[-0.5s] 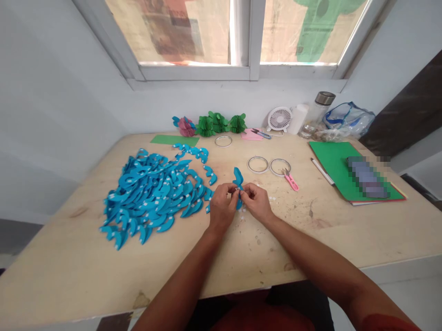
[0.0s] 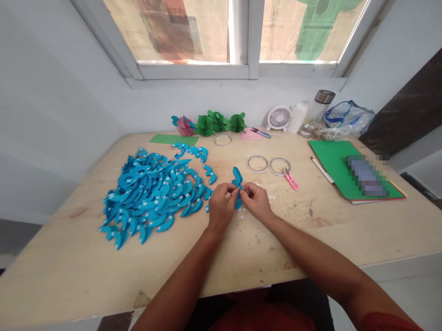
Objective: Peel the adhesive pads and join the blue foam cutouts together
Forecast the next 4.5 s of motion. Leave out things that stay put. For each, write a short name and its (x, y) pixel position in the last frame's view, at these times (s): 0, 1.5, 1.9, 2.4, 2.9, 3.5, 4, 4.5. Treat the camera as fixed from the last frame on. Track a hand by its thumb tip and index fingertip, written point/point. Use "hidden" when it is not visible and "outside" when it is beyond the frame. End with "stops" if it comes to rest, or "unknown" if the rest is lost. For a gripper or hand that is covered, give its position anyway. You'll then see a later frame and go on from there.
blue foam cutout with white adhesive pads: (238, 184) (247, 176) (250, 174) (247, 176) (242, 178) stops
blue foam cutout with white adhesive pads: hidden (237, 197) (231, 182) (230, 177) (236, 179) stops
left hand: (235, 190)/(236, 192) (238, 205)/(233, 206) (230, 193)/(229, 193) (231, 187)/(227, 186) (237, 192)/(232, 188) (239, 193)/(236, 191) stops
right hand: (241, 193)/(240, 195) (248, 183)/(248, 186) (252, 181)/(250, 182) (248, 183)/(248, 186) (244, 188)/(243, 191) stops

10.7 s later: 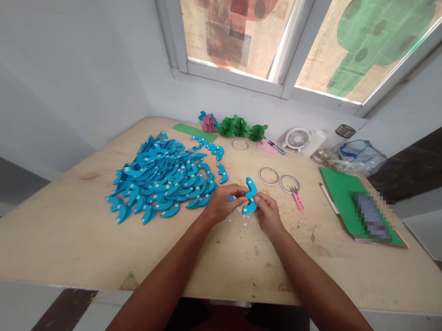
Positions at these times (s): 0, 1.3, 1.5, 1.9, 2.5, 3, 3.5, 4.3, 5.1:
blue foam cutout with white adhesive pads: (251, 197) (252, 197) (253, 197) (253, 197) (253, 198) (253, 197) (251, 197) (254, 205) (256, 205)
blue foam cutout with white adhesive pads: (251, 197) (252, 197) (252, 197) (252, 197) (252, 198) (253, 197) (251, 197) (254, 205) (256, 205)
left hand: (247, 199)/(250, 194) (248, 201)/(251, 195) (248, 197)/(251, 193) (249, 197)/(250, 193) (249, 200)/(252, 197) (252, 197)/(248, 194) (251, 196)/(248, 196) (254, 205)/(252, 205) (252, 204)/(258, 189)

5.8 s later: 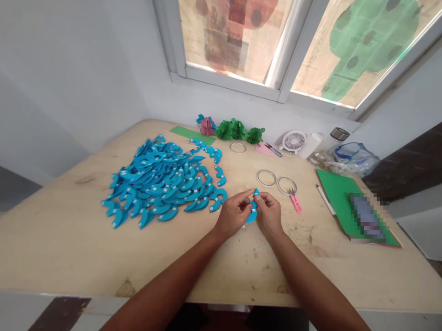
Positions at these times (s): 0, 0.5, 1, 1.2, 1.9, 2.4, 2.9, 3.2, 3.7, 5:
blue foam cutout with white adhesive pads: (253, 206) (254, 209) (254, 212) (250, 204) (244, 198) (246, 196) (254, 192) stops
blue foam cutout with white adhesive pads: (253, 206) (254, 209) (254, 212) (250, 204) (244, 198) (246, 196) (254, 192) stops
left hand: (251, 206)/(255, 191) (252, 209)/(258, 194) (251, 211)/(257, 193) (249, 204)/(250, 188) (245, 197)/(240, 182) (245, 196)/(239, 181) (251, 205)/(248, 200) (252, 205)/(249, 200) (254, 211)/(255, 199) (253, 207)/(253, 201)
right hand: (256, 197)/(255, 199) (257, 197)/(256, 199) (259, 196)/(255, 198) (257, 197)/(252, 199) (247, 205)/(243, 206) (246, 205)/(247, 211) (252, 201)/(252, 207) (253, 201)/(252, 206) (257, 200)/(256, 204) (254, 201)/(253, 205)

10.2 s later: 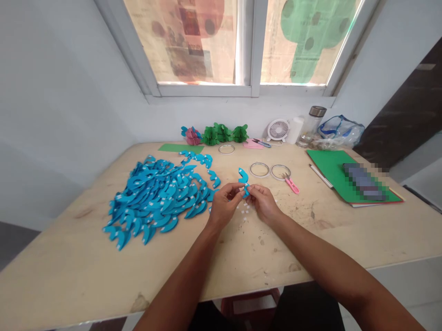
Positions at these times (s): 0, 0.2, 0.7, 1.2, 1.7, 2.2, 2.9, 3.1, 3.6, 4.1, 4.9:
left hand: (244, 192)/(245, 186) (240, 190)/(241, 187) (241, 193)/(241, 193) (239, 192)/(241, 193) (240, 192)/(243, 192) (238, 191)/(242, 192) (240, 192)/(242, 194) (241, 192)/(243, 193) (240, 192)/(242, 194) (238, 194)/(241, 198) (240, 190)/(240, 190)

